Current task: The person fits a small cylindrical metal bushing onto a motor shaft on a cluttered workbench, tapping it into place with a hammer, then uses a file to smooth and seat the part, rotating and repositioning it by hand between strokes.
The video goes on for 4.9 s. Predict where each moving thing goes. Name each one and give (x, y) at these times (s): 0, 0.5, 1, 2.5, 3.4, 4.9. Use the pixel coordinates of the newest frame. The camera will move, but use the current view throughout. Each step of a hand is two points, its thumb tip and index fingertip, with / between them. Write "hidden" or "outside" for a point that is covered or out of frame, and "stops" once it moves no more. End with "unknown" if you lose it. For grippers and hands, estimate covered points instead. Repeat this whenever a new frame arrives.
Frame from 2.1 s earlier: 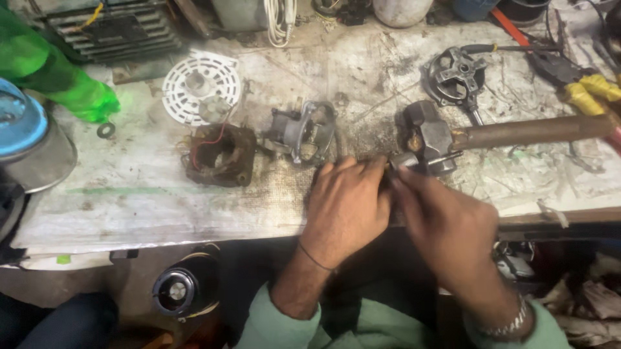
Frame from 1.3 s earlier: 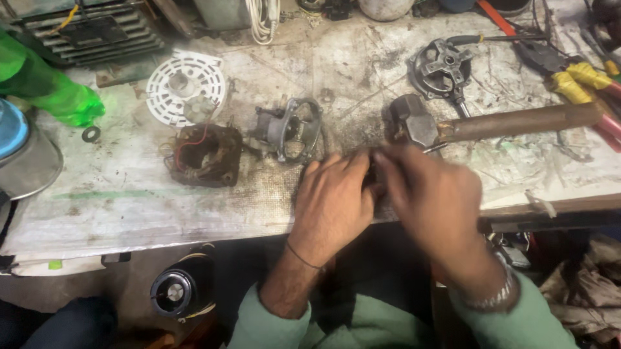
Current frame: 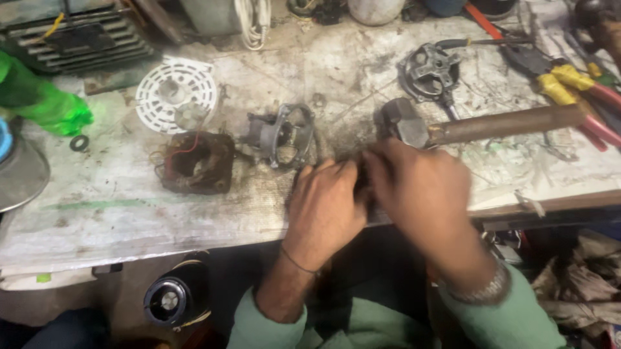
left hand: (369, 190)/(359, 169) (367, 192)/(355, 159) (361, 189)/(357, 159) (364, 190)/(359, 164) (365, 193)/(357, 161) (364, 194)/(356, 156)
right hand: (371, 160)/(382, 161) (364, 145)/(374, 143) (368, 159)/(377, 154) (372, 161)/(381, 155) (374, 159)/(380, 155) (377, 168)/(384, 158)

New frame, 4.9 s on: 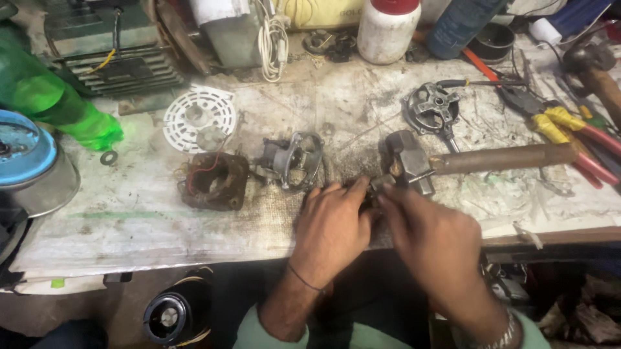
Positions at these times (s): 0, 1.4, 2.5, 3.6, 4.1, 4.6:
left hand: (366, 215)/(360, 178) (375, 218)/(363, 204) (375, 216)/(367, 186) (375, 217)/(361, 194) (365, 216)/(357, 177) (355, 206)/(347, 199)
right hand: (379, 189)/(385, 181) (378, 181)/(384, 175) (381, 192)/(389, 183) (371, 172)/(378, 172) stops

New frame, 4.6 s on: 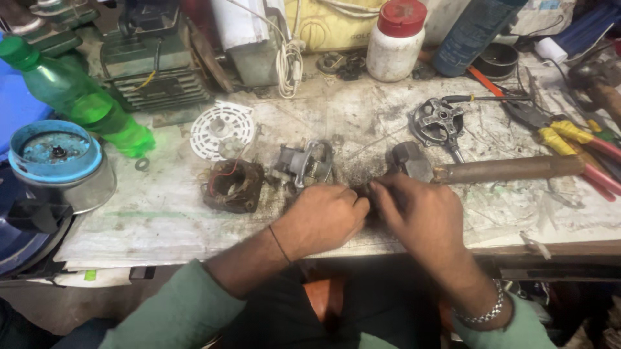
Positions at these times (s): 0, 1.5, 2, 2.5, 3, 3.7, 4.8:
right hand: (374, 186)/(381, 186) (381, 199)/(390, 196) (380, 198)/(388, 195) (387, 195)/(390, 191) (392, 197)/(392, 193) (384, 203)/(386, 192) (390, 208)/(389, 198)

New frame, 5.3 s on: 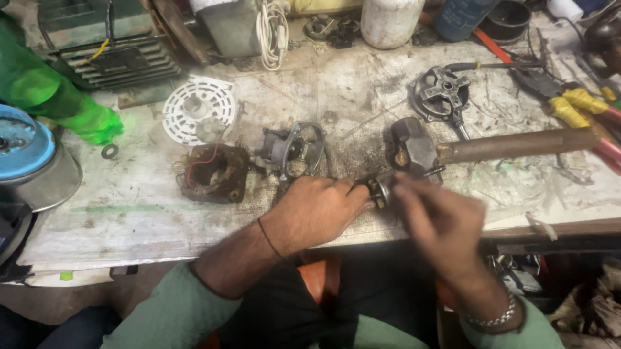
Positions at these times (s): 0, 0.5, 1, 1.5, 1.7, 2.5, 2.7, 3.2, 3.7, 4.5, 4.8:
metal motor rotor with shaft: (385, 188) (386, 184) (387, 180) (387, 178) (388, 175) (390, 172) (391, 171) (392, 168) (391, 166) stops
small dark piece of sandpaper: (378, 192) (378, 193) (379, 194) (383, 189) (384, 188) (384, 190) (384, 188) (383, 185) (386, 179) stops
left hand: (364, 207)/(347, 201) (362, 205)/(348, 200) (363, 204)/(355, 196) (359, 205)/(357, 194) (363, 203)/(356, 193) (364, 203)/(355, 192) (364, 200)/(358, 189) (363, 196)/(358, 186) (365, 194)/(357, 183) stops
right hand: (397, 192)/(396, 183) (400, 193)/(399, 181) (395, 198)/(395, 183) (397, 192)/(398, 179) (396, 193)/(398, 179) (400, 187)/(400, 176) (402, 182)/(402, 170) (400, 186)/(398, 177) (398, 184)/(398, 170) (404, 180)/(403, 171) (398, 185)/(399, 171)

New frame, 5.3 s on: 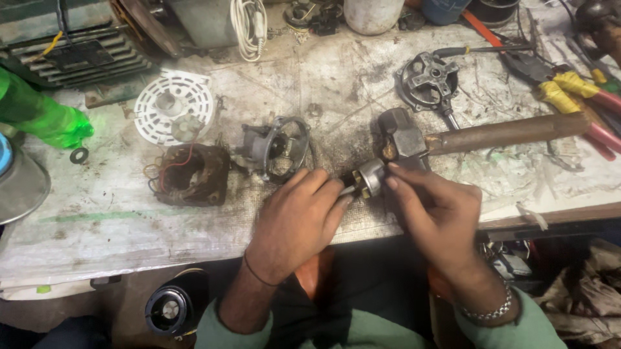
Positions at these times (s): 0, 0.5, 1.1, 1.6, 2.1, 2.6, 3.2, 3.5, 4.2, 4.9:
small dark piece of sandpaper: (387, 174) (382, 179) (383, 176) (369, 189) (387, 174) (372, 188) (368, 189) (392, 169) (372, 187) (386, 177)
left hand: (345, 205)/(338, 192) (340, 204)/(341, 189) (343, 201)/(340, 187) (345, 199)/(340, 185) (345, 201)/(340, 187) (345, 201)/(340, 186) (345, 197)/(346, 182) stops
right hand: (393, 183)/(392, 171) (391, 183)/(391, 171) (389, 185)/(389, 169) (384, 191)/(383, 180) (393, 184)/(393, 173) (389, 188)/(386, 181) (382, 195)/(380, 180) (392, 180)/(393, 166) (388, 187)/(387, 176) (389, 186)/(389, 172)

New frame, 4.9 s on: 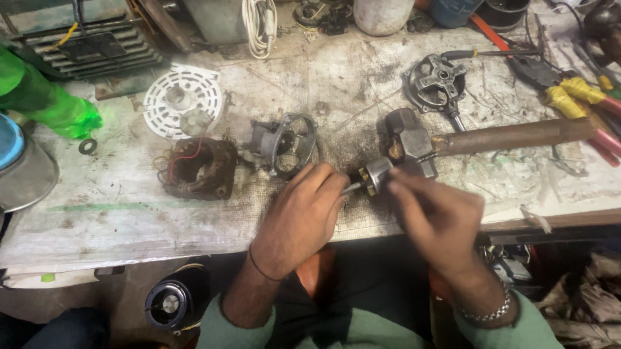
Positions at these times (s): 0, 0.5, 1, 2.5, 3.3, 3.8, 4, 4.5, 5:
small dark piece of sandpaper: (387, 179) (386, 181) (374, 192) (375, 190) (386, 182) (372, 192) (376, 188) (376, 191) (387, 180)

